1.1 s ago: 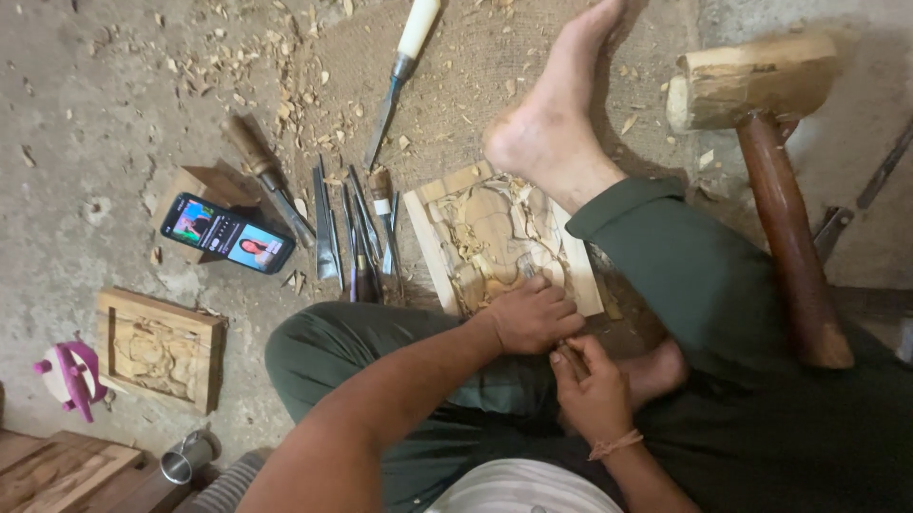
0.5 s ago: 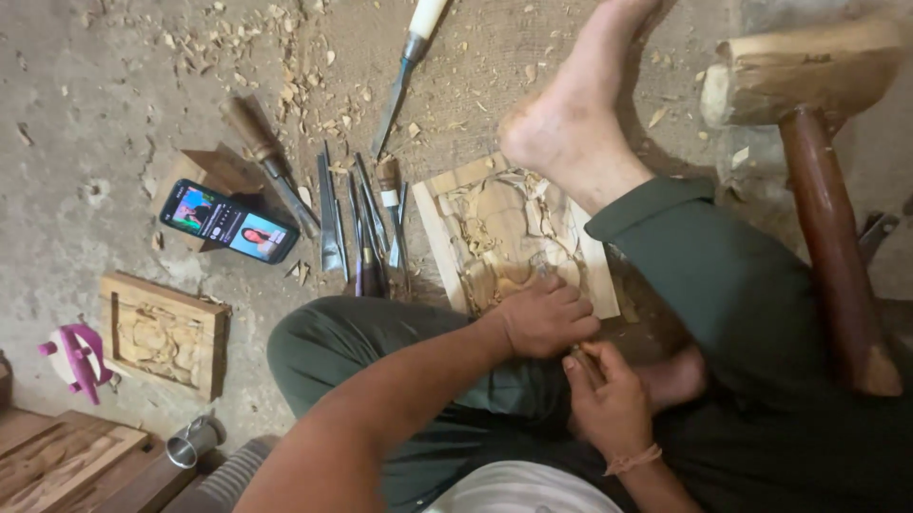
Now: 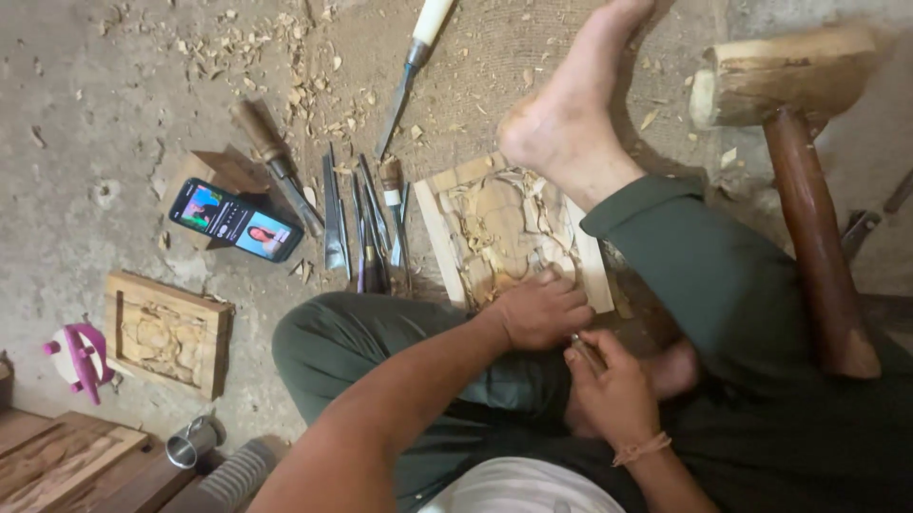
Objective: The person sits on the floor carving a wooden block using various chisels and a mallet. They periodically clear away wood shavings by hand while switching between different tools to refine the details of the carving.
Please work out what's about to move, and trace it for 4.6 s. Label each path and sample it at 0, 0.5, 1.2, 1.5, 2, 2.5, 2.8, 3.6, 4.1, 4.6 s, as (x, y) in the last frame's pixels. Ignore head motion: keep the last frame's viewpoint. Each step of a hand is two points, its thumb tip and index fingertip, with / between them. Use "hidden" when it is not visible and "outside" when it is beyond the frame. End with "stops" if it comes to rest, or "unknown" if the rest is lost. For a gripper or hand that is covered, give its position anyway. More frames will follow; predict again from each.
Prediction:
small wood-handled carving chisel: (578, 342) (597, 317) (574, 339) (565, 339) (578, 325) (568, 338) (568, 335) stops
left hand: (575, 334)/(579, 319) (582, 326)/(600, 291) (577, 333)/(601, 306) (569, 338)/(591, 314) (575, 333)/(589, 308) (575, 332)/(582, 320) (570, 333)/(579, 316) (574, 329)/(586, 310) (570, 330)/(576, 316) (570, 323)/(576, 309)
right hand: (569, 348)/(580, 333) (595, 334)/(598, 320) (564, 362)/(573, 331) (552, 358)/(562, 334) (567, 331)/(571, 318) (551, 350)/(564, 332) (550, 349)/(561, 329) (565, 344)/(574, 327) stops

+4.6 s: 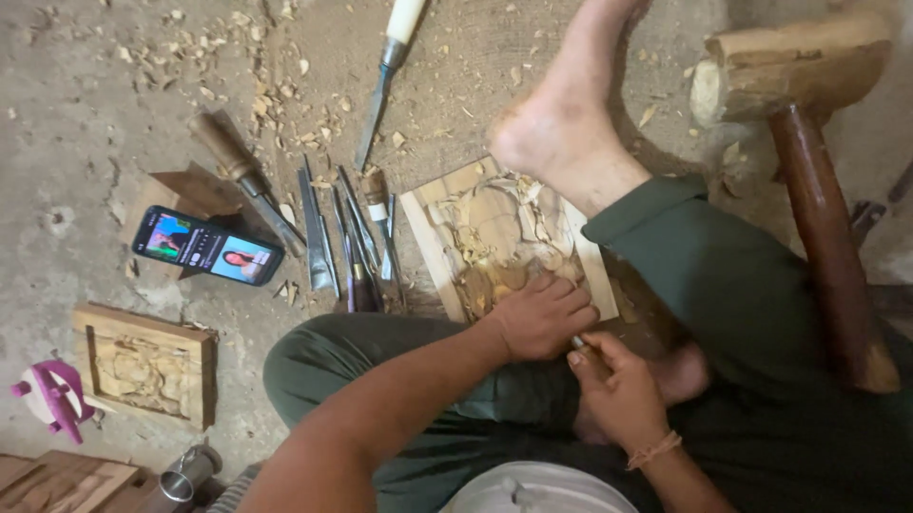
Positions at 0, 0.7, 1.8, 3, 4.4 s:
left hand: (576, 334)/(581, 320) (580, 336)/(603, 308) (574, 336)/(594, 313) (570, 333)/(583, 317) (571, 326)/(583, 297)
right hand: (572, 359)/(580, 338) (590, 347)/(588, 322) (572, 350)/(580, 332) (566, 354)/(576, 338) (567, 344)/(574, 323)

